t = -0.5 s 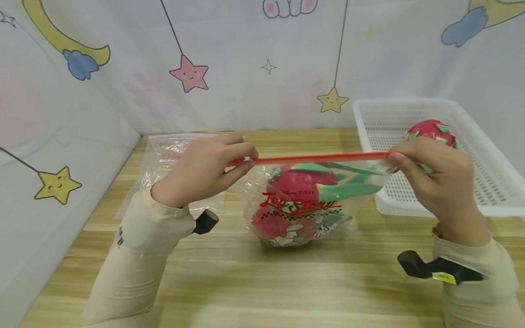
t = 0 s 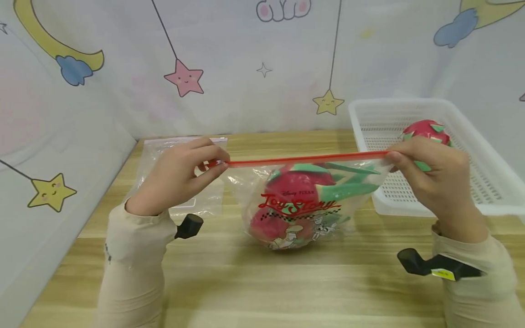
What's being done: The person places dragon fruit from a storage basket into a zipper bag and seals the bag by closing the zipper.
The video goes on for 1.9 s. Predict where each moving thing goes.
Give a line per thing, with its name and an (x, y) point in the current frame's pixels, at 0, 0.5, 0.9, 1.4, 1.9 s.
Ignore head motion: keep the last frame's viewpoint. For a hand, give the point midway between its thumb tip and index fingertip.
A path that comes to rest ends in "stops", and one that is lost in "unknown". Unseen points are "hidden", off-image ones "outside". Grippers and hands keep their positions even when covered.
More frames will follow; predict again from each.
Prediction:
clear Toy Story bag with red zipper: (299, 200) (303, 199) (303, 196) (301, 188) hidden
dragon fruit with long green leaves: (300, 188) (302, 185) (302, 182) (297, 173) hidden
left hand: (224, 166) (223, 166) (225, 157) (231, 136) unknown
right hand: (381, 157) (382, 156) (380, 149) (365, 132) unknown

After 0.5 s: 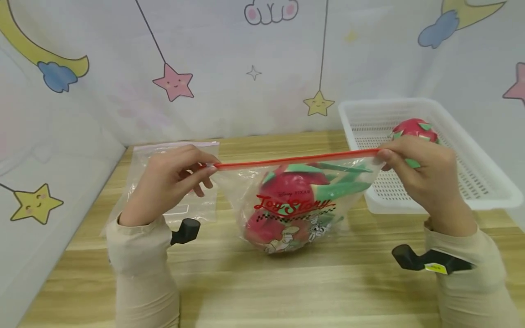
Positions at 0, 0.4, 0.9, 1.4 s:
clear Toy Story bag with red zipper: (295, 202) (295, 199) (293, 191) hidden
dragon fruit with long green leaves: (294, 189) (295, 186) (289, 175) hidden
left hand: (214, 172) (216, 162) (222, 140) unknown
right hand: (372, 157) (370, 150) (355, 133) unknown

